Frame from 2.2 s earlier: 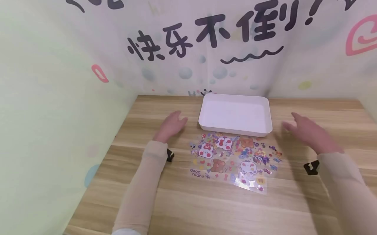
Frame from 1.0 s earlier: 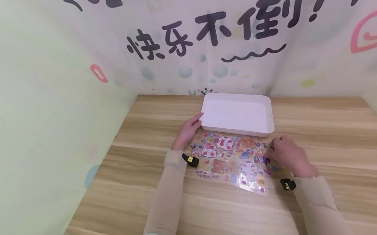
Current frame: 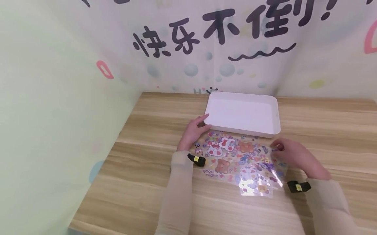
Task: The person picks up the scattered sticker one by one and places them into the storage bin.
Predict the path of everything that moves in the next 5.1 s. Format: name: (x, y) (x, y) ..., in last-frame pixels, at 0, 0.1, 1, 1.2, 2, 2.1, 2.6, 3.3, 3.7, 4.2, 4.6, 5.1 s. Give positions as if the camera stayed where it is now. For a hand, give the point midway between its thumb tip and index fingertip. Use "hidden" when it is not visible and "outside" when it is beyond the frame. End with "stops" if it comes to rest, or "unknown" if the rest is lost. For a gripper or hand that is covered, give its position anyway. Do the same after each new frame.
clear sheet of small purple stickers: (268, 166) (266, 165) (281, 156) (283, 154) (269, 141) (265, 138) (253, 132) (240, 124) (234, 118) (232, 110) stops
right hand: (270, 149) (271, 149) (288, 140) (293, 138) (286, 132) (282, 129) (270, 125) (256, 120) (250, 118) (244, 112) (243, 113) (242, 114)

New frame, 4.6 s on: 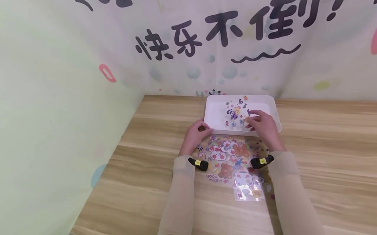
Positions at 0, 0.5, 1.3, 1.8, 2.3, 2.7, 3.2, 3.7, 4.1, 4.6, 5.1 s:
clear sheet of small purple stickers: (236, 114) (236, 115) (230, 117) (227, 119) stops
right hand: (246, 115) (246, 117) (240, 121) (235, 126) (234, 124) (231, 125) (230, 126) (231, 126) (232, 125) (235, 123) (240, 117)

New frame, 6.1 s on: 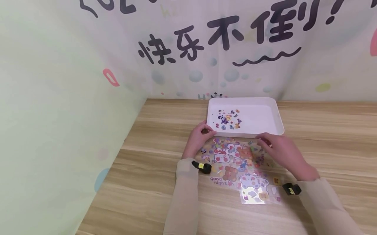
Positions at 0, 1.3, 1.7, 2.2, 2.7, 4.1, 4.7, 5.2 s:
right hand: (255, 141) (262, 148) (262, 153) (262, 155) (259, 154) (251, 153) stops

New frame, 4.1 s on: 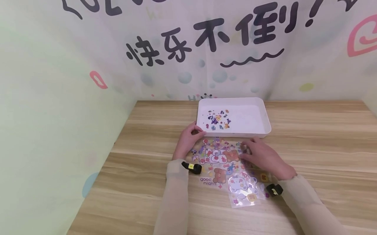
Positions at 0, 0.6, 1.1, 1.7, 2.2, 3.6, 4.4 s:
clear sticker sheet with brown bear and white bunny: (236, 174) (236, 175) (236, 175) (236, 177) (234, 169) (224, 116) (223, 109)
right hand: (239, 152) (237, 154) (238, 153) (240, 152) (244, 145) (247, 116) (244, 112)

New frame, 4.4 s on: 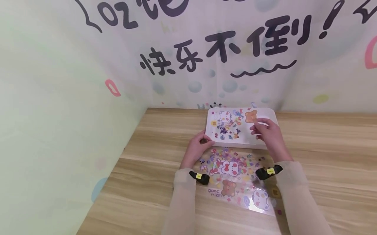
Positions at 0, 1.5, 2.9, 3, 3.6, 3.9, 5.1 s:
clear sticker sheet with brown bear and white bunny: (233, 117) (231, 126) stops
right hand: (254, 122) (246, 129) (250, 127) (250, 127) (250, 126) (250, 127) (247, 133)

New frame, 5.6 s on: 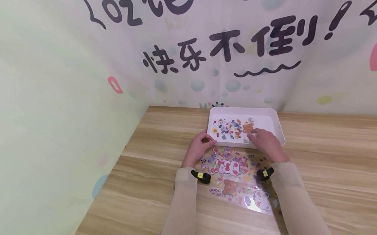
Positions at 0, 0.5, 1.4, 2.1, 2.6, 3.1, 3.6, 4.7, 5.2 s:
right hand: (249, 134) (248, 134) (251, 131) (260, 147) (265, 157) (263, 158) (262, 164) (261, 167) (256, 172)

